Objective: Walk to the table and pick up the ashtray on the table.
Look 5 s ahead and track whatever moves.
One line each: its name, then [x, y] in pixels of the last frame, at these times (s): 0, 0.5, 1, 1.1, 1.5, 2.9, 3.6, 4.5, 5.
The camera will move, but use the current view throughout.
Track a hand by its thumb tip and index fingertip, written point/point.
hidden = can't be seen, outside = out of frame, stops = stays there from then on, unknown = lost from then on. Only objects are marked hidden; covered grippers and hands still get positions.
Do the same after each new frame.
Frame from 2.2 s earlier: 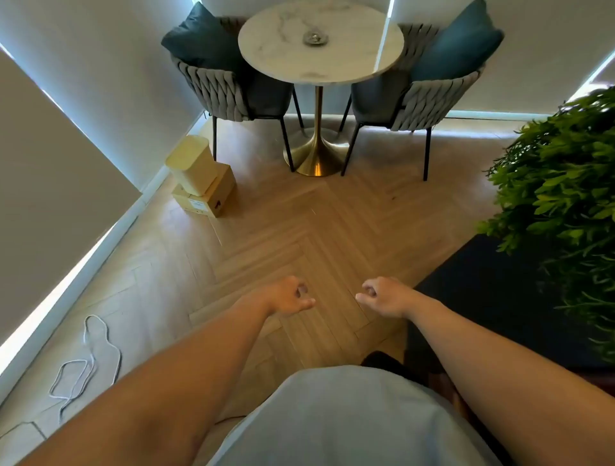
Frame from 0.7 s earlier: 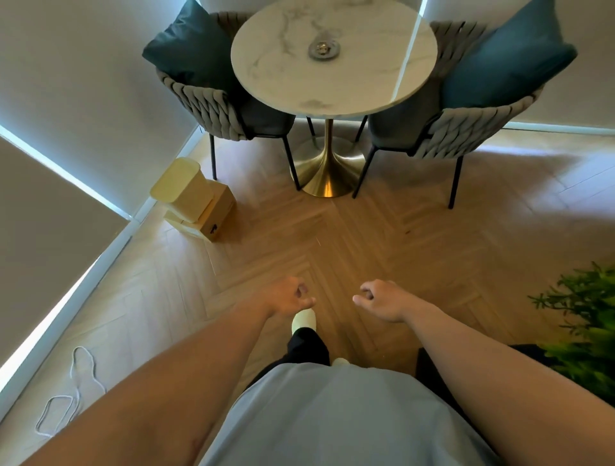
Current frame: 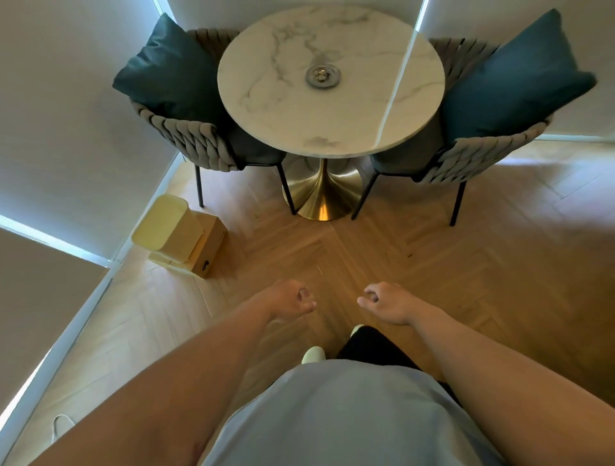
left hand: [316, 304]/[307, 296] [323, 252]/[314, 252] [345, 203]/[335, 204] [346, 195]/[336, 197] [342, 164]/[332, 167] [313, 97]/[306, 105] [309, 86]/[301, 78] [315, 89]/[306, 72] [317, 87]/[307, 74]
right hand: [357, 297]/[366, 289] [363, 240]/[368, 237] [382, 193]/[384, 192] [382, 187]/[384, 187] [374, 161]/[379, 164] [342, 89]/[349, 97] [340, 77]/[344, 75] [336, 84]/[334, 66] [334, 86]/[335, 67]

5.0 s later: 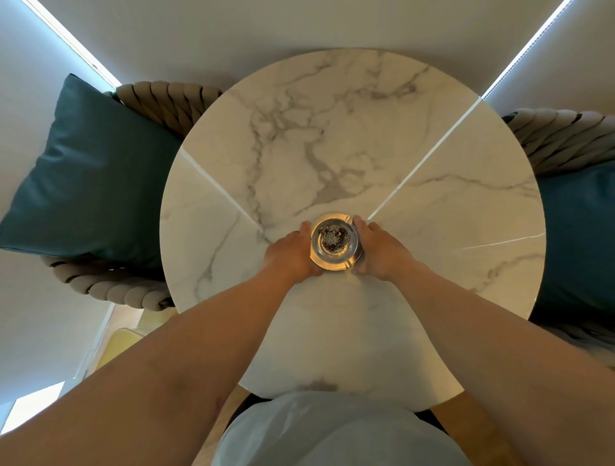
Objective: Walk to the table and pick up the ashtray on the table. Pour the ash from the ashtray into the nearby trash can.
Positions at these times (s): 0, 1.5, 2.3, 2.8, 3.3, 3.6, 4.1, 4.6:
round metal ashtray: [334, 241] [336, 309] [315, 325] [314, 354] [292, 424] [253, 463] outside outside
left hand: [322, 270]/[307, 235] [320, 344]/[309, 291] [296, 359]/[292, 305] [296, 390]/[290, 332] outside/[264, 406] outside/[222, 453] outside outside
right hand: [353, 271]/[355, 218] [350, 347]/[362, 276] [323, 365]/[341, 301] [324, 396]/[339, 326] outside/[307, 389] outside/[260, 425] outside/[149, 458] outside/[38, 465]

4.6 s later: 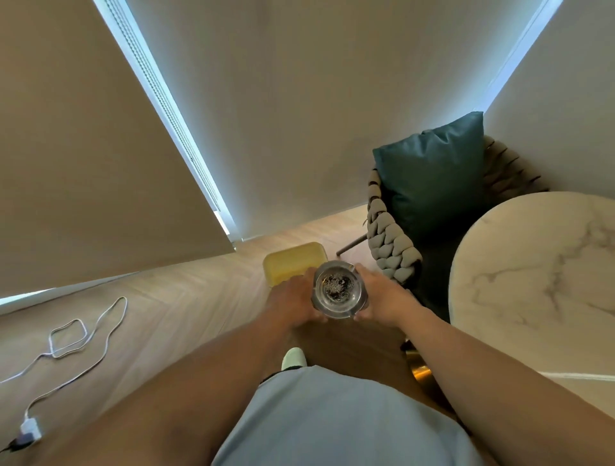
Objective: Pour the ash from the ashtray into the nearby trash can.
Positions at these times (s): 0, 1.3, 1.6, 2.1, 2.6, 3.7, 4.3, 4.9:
round metal ashtray: [337, 289] [312, 255] [307, 254] [296, 260] stops
left hand: [330, 321]/[319, 273] [312, 279]/[292, 251] [306, 279]/[289, 249] [283, 276]/[285, 246] [280, 272]/[284, 246] [280, 289]/[264, 251] stops
right hand: [350, 319]/[349, 270] [330, 276]/[318, 240] [320, 274]/[312, 242] [309, 250]/[310, 250] [308, 256]/[307, 258] [308, 254]/[308, 255] [312, 262]/[308, 262] [312, 261]/[309, 263]

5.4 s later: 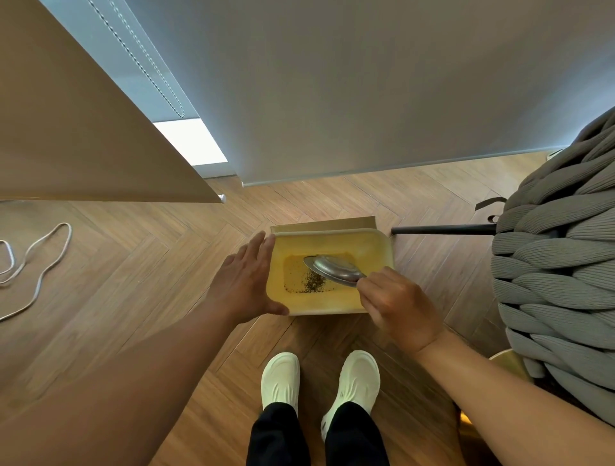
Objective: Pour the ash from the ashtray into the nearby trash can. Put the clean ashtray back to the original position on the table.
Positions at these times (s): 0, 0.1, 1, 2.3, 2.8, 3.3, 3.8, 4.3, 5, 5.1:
left hand: [290, 314]/[272, 231] [290, 310]/[274, 231] [297, 326]/[297, 222] unknown

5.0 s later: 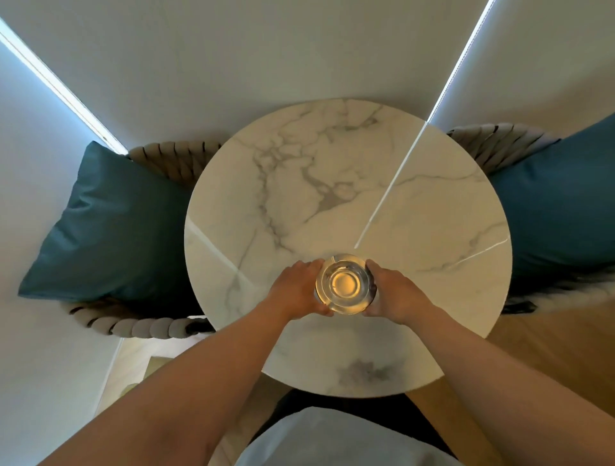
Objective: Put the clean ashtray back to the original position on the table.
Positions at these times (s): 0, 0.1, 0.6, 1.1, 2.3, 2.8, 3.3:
round metal ashtray: [345, 284] [344, 270] [339, 229] [340, 227] stops
left hand: [335, 315]/[326, 267] [335, 298]/[327, 255] [331, 252]/[321, 215] [328, 247]/[320, 212] [338, 247]/[322, 214] [340, 249]/[323, 212] [335, 247]/[322, 213]
right hand: [360, 314]/[366, 271] [359, 299]/[365, 255] [352, 252]/[358, 220] [351, 251]/[360, 221] [353, 253]/[363, 225] [351, 250]/[363, 222] [348, 250]/[365, 226]

